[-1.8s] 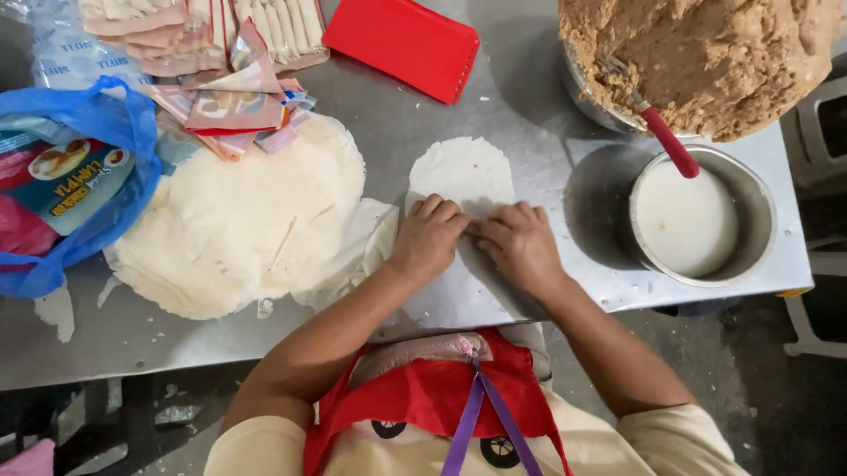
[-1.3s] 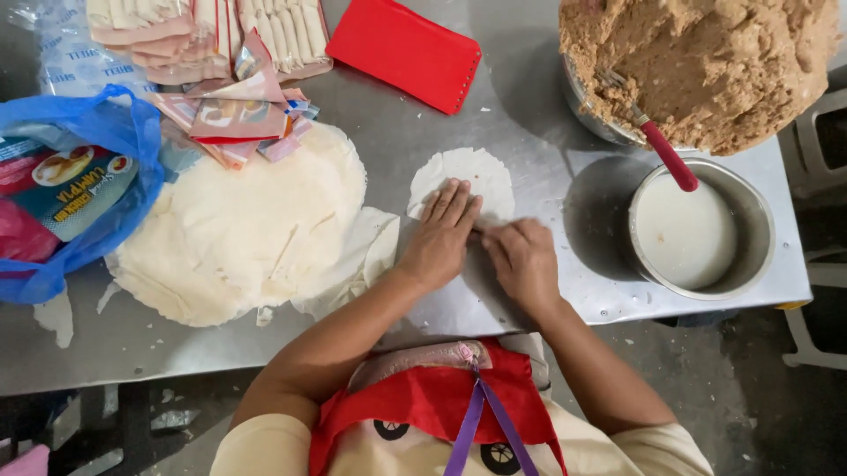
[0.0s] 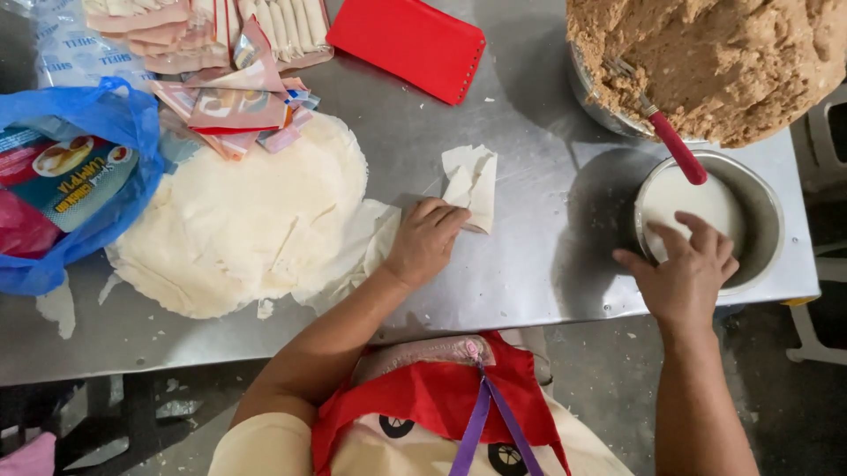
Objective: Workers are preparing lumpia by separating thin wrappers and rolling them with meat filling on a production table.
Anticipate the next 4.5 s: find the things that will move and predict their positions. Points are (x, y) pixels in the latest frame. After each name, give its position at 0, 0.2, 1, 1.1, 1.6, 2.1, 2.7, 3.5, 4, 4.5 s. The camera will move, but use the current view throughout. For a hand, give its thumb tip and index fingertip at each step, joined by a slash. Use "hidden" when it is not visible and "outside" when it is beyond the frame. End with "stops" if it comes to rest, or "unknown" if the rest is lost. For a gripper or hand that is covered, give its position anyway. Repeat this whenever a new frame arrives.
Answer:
lumpia wrapper with filling: (470, 189) (470, 189) (466, 189) (470, 191) (468, 189) (469, 182) (465, 180) (460, 180) (465, 165) (480, 157)
left hand: (452, 225)/(468, 217) (454, 226)/(468, 212) (454, 227)/(468, 212) (452, 230)/(467, 204) (452, 207)/(455, 207) (462, 215)/(466, 203) (453, 180)/(450, 182) (463, 183)/(462, 176) (452, 137)/(447, 138) (465, 173)/(475, 144)
right hand: (619, 255)/(654, 225) (615, 250)/(647, 226) (470, 183)/(486, 143) (483, 201)/(502, 163) (472, 221)/(483, 199) (473, 213)/(485, 188) (474, 178)/(485, 176) (470, 184)/(479, 177) (481, 141)/(487, 136) (493, 149)/(477, 148)

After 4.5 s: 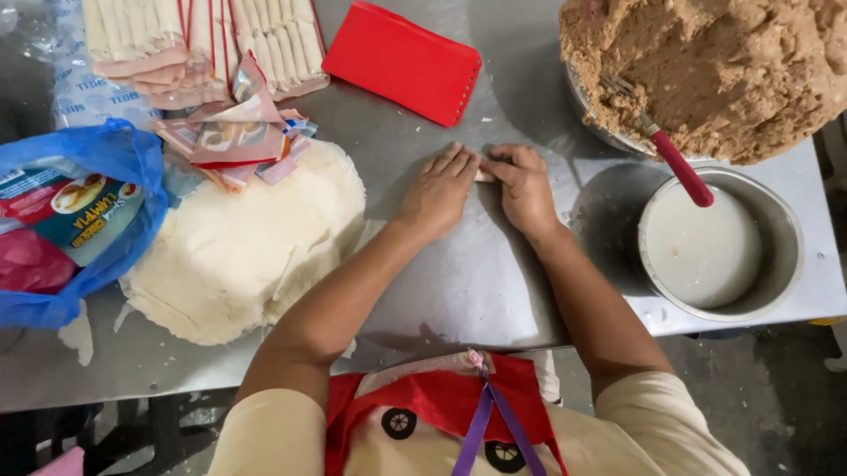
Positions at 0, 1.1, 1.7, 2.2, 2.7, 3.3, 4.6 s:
red-handled fork: (660, 139) (660, 139) (660, 139) (660, 139) (660, 139) (697, 79) (525, 245)
lumpia wrapper with filling: (482, 173) (351, 66) (374, 20) (374, 20) (374, 20) (374, 20) hidden
lumpia wrapper with filling: hidden (308, 251) (356, 256) (429, 210) (468, 209) (462, 228) (434, 230)
left hand: (467, 190)/(476, 160) (378, 289)/(358, 246) (376, 236)/(383, 225) (388, 206)/(392, 189) (469, 263)/(479, 238) (449, 252)/(446, 194) (414, 268)/(423, 260)
right hand: (493, 166)/(477, 165) (363, 70)/(366, 62) (415, 249)/(406, 212) (508, 175)/(522, 150) (653, 183)/(659, 150) (746, 132)/(725, 89) (558, 258)/(530, 247)

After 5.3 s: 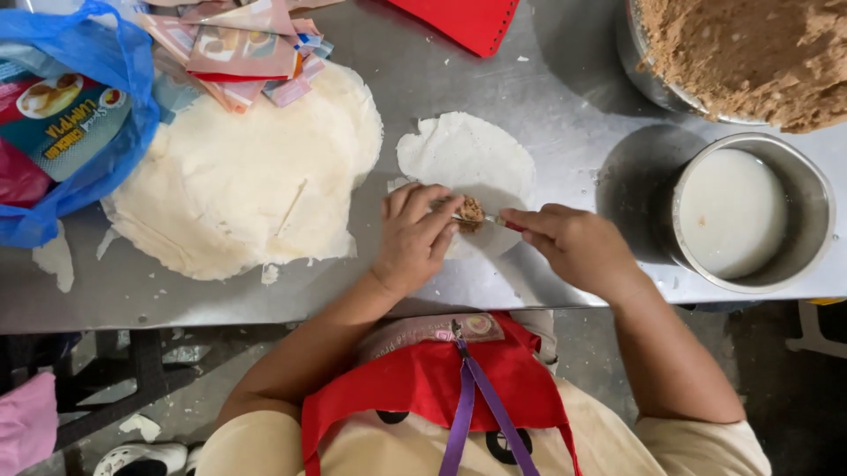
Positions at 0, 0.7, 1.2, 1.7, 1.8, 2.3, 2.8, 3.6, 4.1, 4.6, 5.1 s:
red-handled fork: (492, 218) (486, 208) (505, 214) (720, 93) (732, 67) (719, 108) stops
lumpia wrapper with filling: (466, 181) (462, 182) (463, 182) (461, 196) (464, 188) (466, 179) (463, 195) (446, 195) (475, 190) (470, 190) (467, 189)
left hand: (456, 222)/(463, 201) (449, 252)/(456, 242) (451, 249)/(452, 246) (451, 248)/(458, 248) (458, 221)/(458, 226) (451, 180)/(461, 180) (444, 231)/(462, 222) (452, 264)/(464, 243) (466, 236)/(479, 204) (464, 238)/(463, 192) (477, 245)/(472, 192)
right hand: (528, 233)/(508, 215) (526, 229)/(506, 212) (544, 240)/(524, 223) (736, 141)/(725, 103) (751, 113)/(743, 78) (459, 227)/(460, 212) (489, 230)/(491, 219) (477, 230)/(476, 213) (538, 231)/(548, 204) (642, 244)/(683, 224) (475, 200)/(474, 157)

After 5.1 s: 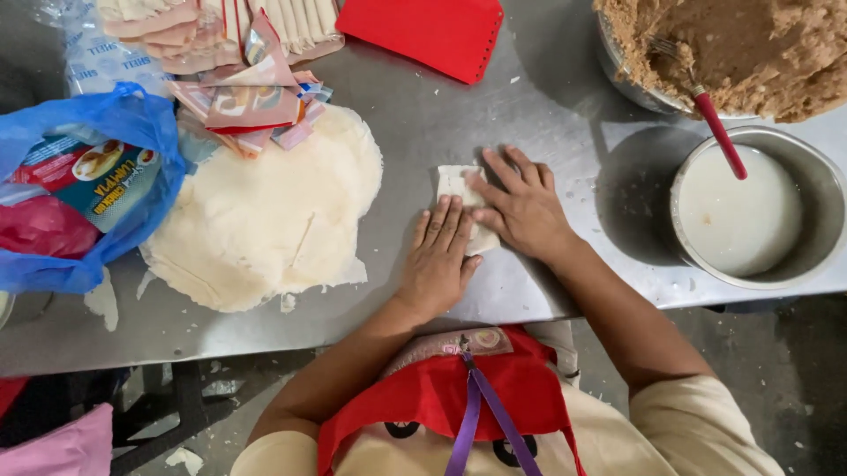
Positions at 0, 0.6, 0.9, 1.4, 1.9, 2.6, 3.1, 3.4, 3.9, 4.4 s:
lumpia wrapper with filling: (466, 205) (462, 198) (465, 201) (467, 199) (465, 197) (464, 194) (475, 185) (464, 187) (376, 66) (383, 127)
flat red plastic tray: (422, 32) (422, 32) (422, 32) (422, 32) (422, 32) (422, 32) (422, 32) (422, 32) (422, 32) outside
left hand: (482, 258)/(471, 208) (466, 255)/(460, 197) (458, 229)/(462, 221) (462, 222)/(466, 212) (458, 202)/(458, 205) (450, 186)/(451, 182) (455, 203)/(467, 176) (460, 179)/(458, 164) (399, 143)/(369, 92) (397, 141)/(364, 94)
right hand: (473, 215)/(470, 175) (480, 250)/(480, 207) (480, 229)/(482, 213) (477, 226)/(478, 211) (479, 196)/(480, 194) (479, 181)/(481, 185) (498, 184)/(478, 178) (476, 195)/(468, 174) (409, 81)/(413, 69) (398, 6)/outside

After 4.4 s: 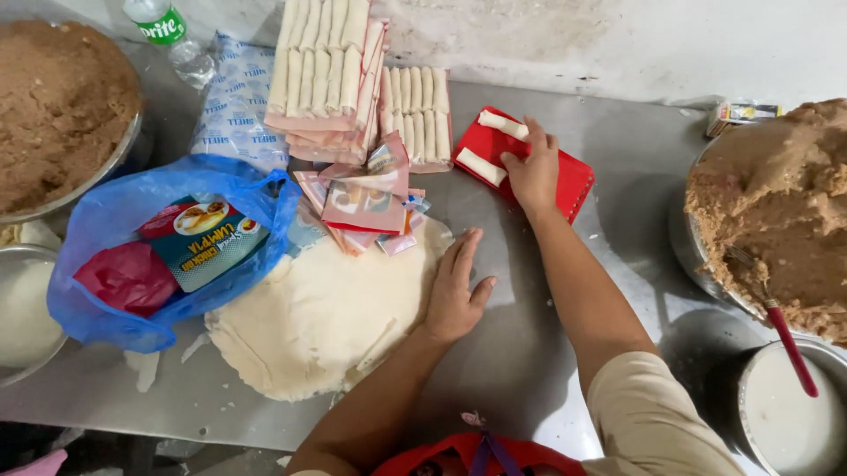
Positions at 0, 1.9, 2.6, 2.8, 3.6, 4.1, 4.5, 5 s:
lumpia wrapper with filling: (504, 126) (490, 238) stops
flat red plastic tray: (524, 165) (530, 226) stops
small stack of lumpia wrappers: hidden hidden hidden hidden (442, 335) (523, 349) (520, 347) (510, 345)
loose layer of lumpia wrappers: hidden (371, 337) (363, 351) (286, 331) (282, 342) stops
left hand: (492, 275)/(478, 231) (483, 400)/(482, 357) (392, 345)/(389, 341) (275, 308)/(265, 311) (393, 307)/(398, 316) (467, 342)/(464, 351) (470, 335)/(468, 359) (492, 375)/(480, 378)
right hand: (505, 155)/(524, 125) (759, 273)/(775, 269) (528, 381)/(516, 365) (522, 375)/(510, 361) (489, 380)/(484, 353) (574, 372)/(577, 344) (496, 398)/(508, 368) (505, 365)/(507, 362)

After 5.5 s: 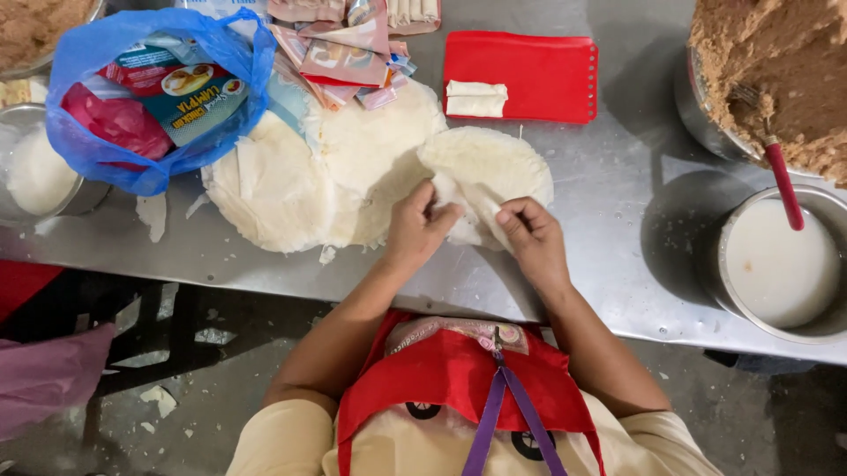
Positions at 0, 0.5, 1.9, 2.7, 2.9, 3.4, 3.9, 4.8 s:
red-handled fork: (773, 152) (773, 152) (773, 152) (773, 152) (773, 152) (773, 152) (773, 152) outside
small stack of lumpia wrappers: (487, 178) (512, 196) (577, 184) (423, 162) stops
single thin lumpia wrapper: (457, 212) (466, 198) (341, 206) (419, 185) (405, 206) (507, 209) (563, 204) (564, 200)
left hand: (452, 205)/(444, 205) (461, 205)/(457, 189) (315, 189)/(314, 186) (394, 175)/(393, 186) (397, 183)/(399, 191) (508, 190)/(501, 197) (562, 146)/(579, 114) (522, 250)/(532, 250)
right hand: (503, 209)/(500, 209) (520, 188)/(513, 197) (563, 183)/(571, 172) (489, 240)/(493, 235) (596, 203)/(593, 203) (573, 220)/(600, 152) (637, 216)/(647, 191) outside

